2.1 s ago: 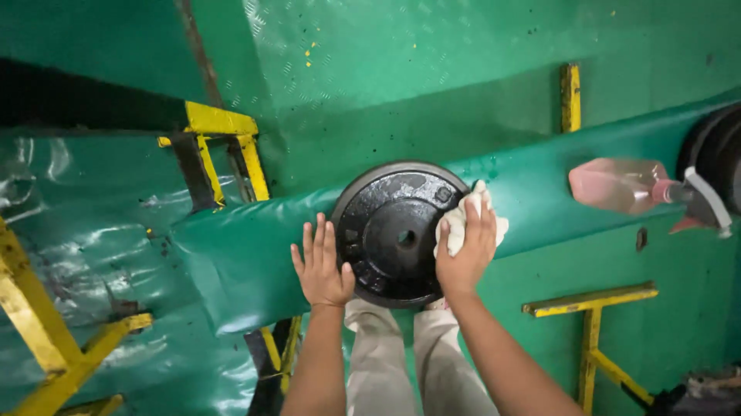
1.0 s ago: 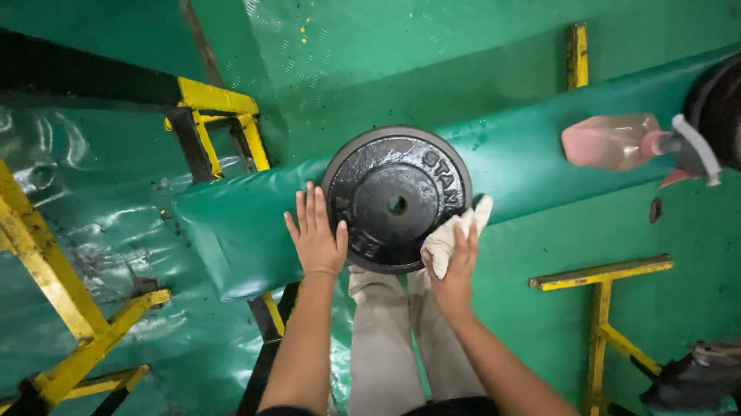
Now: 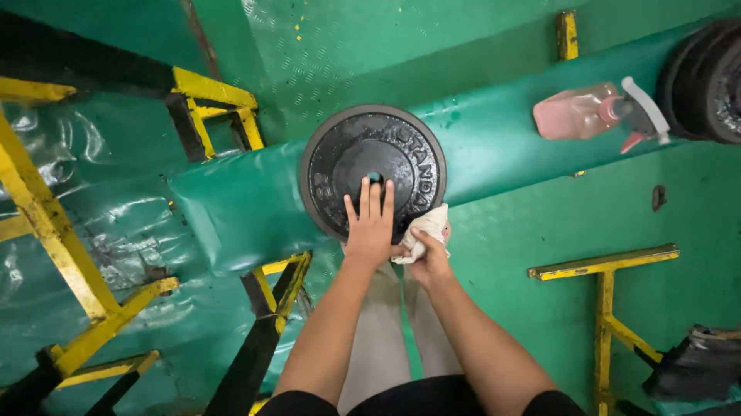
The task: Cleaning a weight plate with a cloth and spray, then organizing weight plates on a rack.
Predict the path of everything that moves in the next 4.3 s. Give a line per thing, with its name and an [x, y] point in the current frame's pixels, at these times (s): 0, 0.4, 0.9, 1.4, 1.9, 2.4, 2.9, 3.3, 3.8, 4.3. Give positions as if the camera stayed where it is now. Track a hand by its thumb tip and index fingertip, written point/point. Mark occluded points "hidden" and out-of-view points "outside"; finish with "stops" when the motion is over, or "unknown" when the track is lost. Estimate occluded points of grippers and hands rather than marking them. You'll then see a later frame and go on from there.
black weight plate: [373, 176] [383, 197] [410, 233] [383, 196] [367, 205] [357, 207] [361, 197] [362, 198] [363, 192] [397, 164]
white cloth: [425, 232] [435, 248] [474, 269] [440, 194] [427, 148] [413, 169] [442, 154] [425, 186] [416, 159] [439, 142]
left hand: [404, 255]/[387, 182] [413, 274]/[401, 200] [456, 303]/[429, 225] [424, 202]/[419, 186] [394, 176]/[375, 143] [383, 168]/[367, 136] [406, 188]/[383, 151] [389, 181]/[369, 149] [391, 173]/[381, 151] [393, 172]/[376, 152]
right hand: [413, 231]/[416, 224] [428, 245]/[427, 240] [460, 262]/[461, 254] [425, 184]/[416, 186] [401, 167]/[443, 122] [395, 178]/[443, 124] [434, 132]/[471, 107] [404, 188]/[432, 156] [417, 133]/[437, 121] [439, 111]/[437, 113]

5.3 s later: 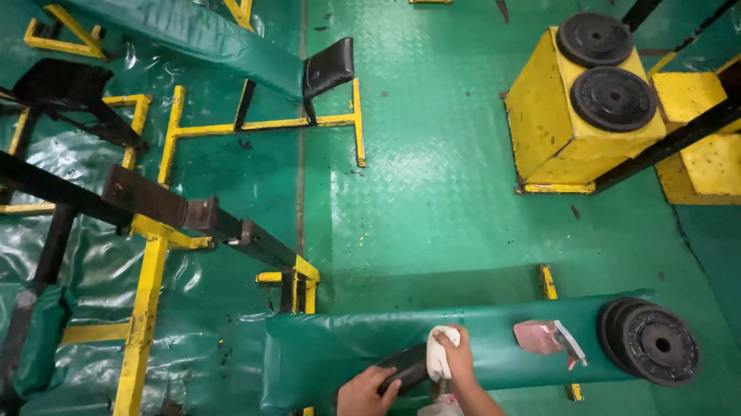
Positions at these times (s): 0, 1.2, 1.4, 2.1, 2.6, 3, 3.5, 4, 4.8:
black weight plate: [399, 370] [391, 377] [384, 379] [392, 377] [391, 396] [413, 382] [442, 377] [421, 373] [423, 380]
white cloth: [440, 351] [424, 362] [423, 354] [435, 359] [447, 377] [464, 370] [488, 380] [461, 379] [473, 373]
left hand: [399, 384]/[393, 368] [381, 392]/[372, 361] [417, 394]/[394, 343] [406, 413]/[404, 366] outside/[420, 396] outside/[441, 380] outside/[457, 379] [439, 407]/[441, 356] [423, 360]/[413, 371]
right hand: [438, 331]/[444, 328] [425, 343]/[435, 340] [425, 338]/[436, 333] [426, 338]/[437, 338] [433, 366]/[435, 364] [456, 355]/[457, 355] [486, 360]/[502, 364] [464, 363]/[487, 372] [447, 381]/[473, 350]

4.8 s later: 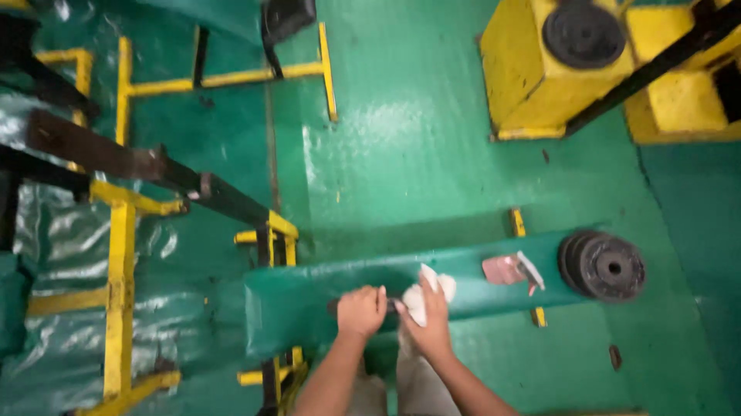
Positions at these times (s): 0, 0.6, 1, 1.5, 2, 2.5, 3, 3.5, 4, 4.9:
black weight plate: [382, 305] [384, 310] [374, 307] [376, 308] [369, 307] [380, 304] [367, 303] [377, 307] [380, 308] [380, 301]
white cloth: [426, 294] [435, 312] [415, 302] [437, 299] [417, 295] [437, 288] [406, 293] [430, 294] [435, 295] [432, 289]
left hand: [382, 289]/[374, 300] [379, 302]/[375, 310] [373, 304]/[371, 313] [369, 304]/[367, 314] [362, 303]/[363, 310] [363, 299]/[363, 308] [366, 299]/[366, 307] [377, 305]/[375, 313] [379, 307]/[376, 315] [377, 299]/[360, 306]
right hand: [403, 303]/[426, 274] [433, 304]/[435, 284] [403, 321]/[410, 292] [436, 291]/[434, 276] [413, 317]/[412, 285] [440, 306]/[439, 274] [401, 320]/[398, 295] [417, 314]/[423, 288] [426, 313]/[430, 286] [431, 309]/[434, 275]

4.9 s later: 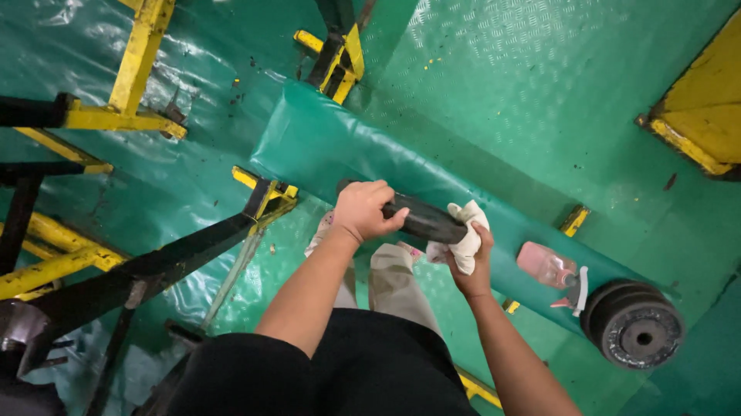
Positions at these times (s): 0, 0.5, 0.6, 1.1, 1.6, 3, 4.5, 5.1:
black weight plate: [405, 214] [398, 205] [395, 197] [408, 182] [417, 188] [421, 182] stops
white cloth: [462, 236] [457, 211] [456, 202] [452, 212] [443, 246] [459, 198] [460, 182] [405, 206]
left hand: [406, 213]/[384, 208] [377, 190]/[361, 195] [371, 183]/[355, 189] [397, 172]/[368, 141] [467, 164]/[454, 135] [382, 175]/[381, 141] [379, 156]/[381, 126] [369, 157]/[378, 125]
right hand: [445, 250]/[476, 226] [442, 224]/[473, 196] [442, 219]/[472, 189] [440, 217]/[472, 197] [444, 240]/[466, 236] [405, 210]/[446, 173] [421, 168]/[462, 157] [368, 217]/[385, 190]

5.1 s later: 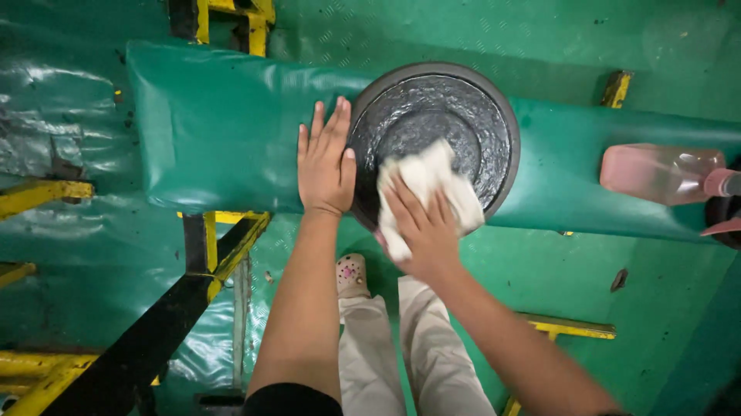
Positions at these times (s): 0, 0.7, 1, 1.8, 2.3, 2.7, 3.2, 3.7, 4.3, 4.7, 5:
white cloth: [428, 196] [405, 132] [428, 105] [504, 156] [421, 140] [453, 93] [464, 68] [477, 64] [465, 51] [554, 114] [565, 145]
left hand: [351, 151]/[345, 101] [358, 149]/[345, 105] [356, 149]/[343, 103] [363, 150]/[347, 103] [353, 149]/[347, 103] [359, 151]/[348, 103] [364, 145]/[351, 96] [369, 143]/[355, 96] [367, 134]/[353, 81] [444, 201]/[425, 152] [461, 213]/[444, 159]
right hand: [383, 232]/[392, 187] [386, 193]/[360, 135] [368, 151]/[383, 90] [471, 172]/[491, 132] [375, 171]/[381, 128] [400, 106]/[424, 58] [403, 94]/[428, 42] [413, 90]/[441, 37] [408, 94]/[431, 27] [517, 137]/[541, 85] [515, 193]/[546, 136]

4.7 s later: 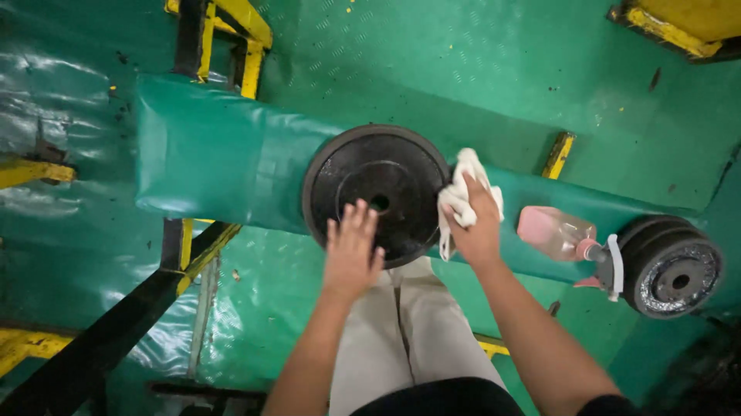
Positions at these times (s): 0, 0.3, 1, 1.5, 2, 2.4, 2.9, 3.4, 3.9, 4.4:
black weight plate: [377, 198] [377, 198] [379, 193] [380, 194] [384, 198] [380, 210] [316, 244] [275, 212] [264, 217] [262, 169]
white cloth: [467, 200] [479, 221] [458, 220] stops
left hand: [381, 250]/[369, 210] [394, 261]/[384, 217] [361, 186]/[340, 143] [361, 190]/[343, 147] [361, 191]/[343, 148] [350, 201]/[333, 153] [290, 212]/[285, 167] [274, 296]/[238, 217] [237, 258]/[234, 211] [259, 222]/[240, 166]
right hand: [442, 210]/[463, 173] [442, 249]/[469, 209] [409, 148]/[426, 127] [411, 151]/[430, 138] [405, 150]/[432, 158] [398, 158]/[427, 172] [306, 205]/[343, 209] [283, 157]/[312, 172] [256, 210]/[235, 190] [285, 162]/[250, 156]

